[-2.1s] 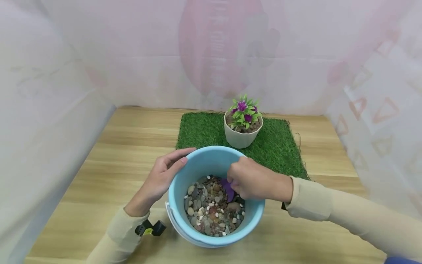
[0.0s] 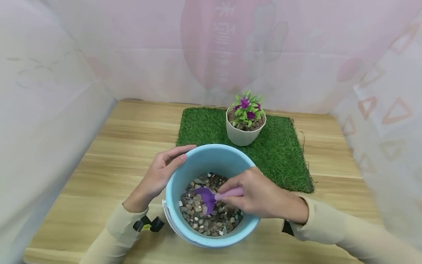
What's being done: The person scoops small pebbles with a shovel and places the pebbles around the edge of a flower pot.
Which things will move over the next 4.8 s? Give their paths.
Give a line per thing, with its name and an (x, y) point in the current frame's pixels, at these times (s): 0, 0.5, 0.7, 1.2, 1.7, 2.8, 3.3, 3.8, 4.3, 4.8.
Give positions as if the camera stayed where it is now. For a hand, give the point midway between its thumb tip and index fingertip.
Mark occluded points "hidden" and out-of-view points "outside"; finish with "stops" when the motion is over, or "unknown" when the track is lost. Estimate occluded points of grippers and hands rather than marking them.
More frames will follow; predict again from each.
purple shovel with pink handle: (217, 197) (221, 193) (223, 191) (231, 182) (241, 179) (260, 171) (262, 170) (270, 166) (278, 157) (285, 150)
scoopful of small pebbles: (194, 205) (192, 201) (192, 199) (201, 187) (211, 181) (229, 167) (232, 165) (239, 160) (249, 149) (258, 141)
right hand: (213, 198) (221, 193) (225, 191) (237, 181) (247, 179) (269, 172) (272, 170) (279, 166) (286, 157) (291, 151)

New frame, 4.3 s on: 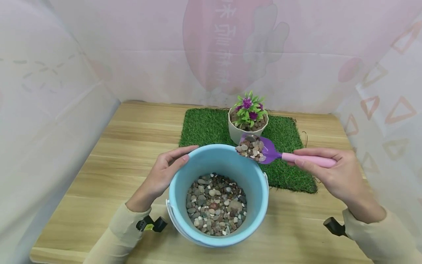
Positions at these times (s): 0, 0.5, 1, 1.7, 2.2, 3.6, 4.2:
purple shovel with pink handle: (280, 156) (287, 150) (290, 145) (290, 140) (288, 136) (280, 120) (277, 113)
scoopful of small pebbles: (251, 149) (260, 141) (265, 136) (266, 130) (266, 127) (263, 117) (263, 116)
right hand: (288, 156) (293, 151) (293, 146) (292, 141) (289, 137) (276, 121) (272, 115)

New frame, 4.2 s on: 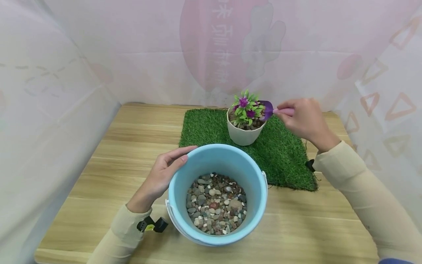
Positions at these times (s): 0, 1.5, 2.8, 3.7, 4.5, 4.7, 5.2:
purple shovel with pink handle: (274, 111) (275, 106) (298, 111) (285, 131) (251, 159) (246, 162) (240, 166)
right hand: (269, 113) (272, 110) (297, 117) (291, 139) (252, 165) (246, 167) (240, 169)

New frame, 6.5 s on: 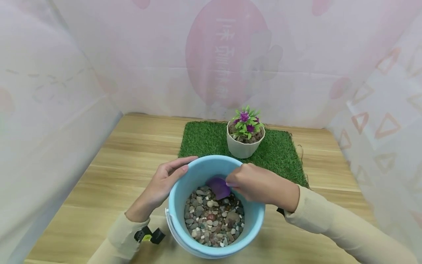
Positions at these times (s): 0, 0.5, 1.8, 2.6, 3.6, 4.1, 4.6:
purple shovel with pink handle: (228, 184) (221, 194) (220, 203) (227, 197) (250, 181) (259, 176) (269, 170)
scoopful of small pebbles: hidden hidden (196, 213) (198, 205) (220, 182) (228, 173) (239, 165)
right hand: (228, 188) (215, 192) (217, 202) (231, 194) (257, 180) (267, 175) (276, 168)

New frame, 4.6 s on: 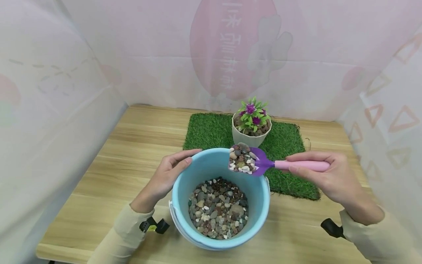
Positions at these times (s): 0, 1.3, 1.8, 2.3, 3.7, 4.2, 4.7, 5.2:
purple shovel with pink handle: (274, 164) (296, 156) (295, 153) (295, 147) (284, 127) (286, 122) (283, 120) (280, 120)
scoopful of small pebbles: (243, 159) (269, 148) (270, 144) (271, 137) (268, 123) (270, 118) stops
right hand: (282, 163) (303, 157) (301, 153) (298, 147) (283, 127) (282, 123) (278, 121) (276, 121)

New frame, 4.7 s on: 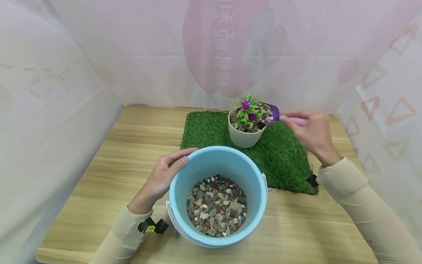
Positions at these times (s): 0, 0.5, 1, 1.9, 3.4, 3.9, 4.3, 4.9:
purple shovel with pink handle: (280, 117) (277, 117) (275, 115) (269, 108) (286, 107) (295, 107) (301, 108) (297, 119)
right hand: (275, 118) (273, 118) (272, 117) (267, 114) (285, 112) (294, 112) (303, 114) (302, 125)

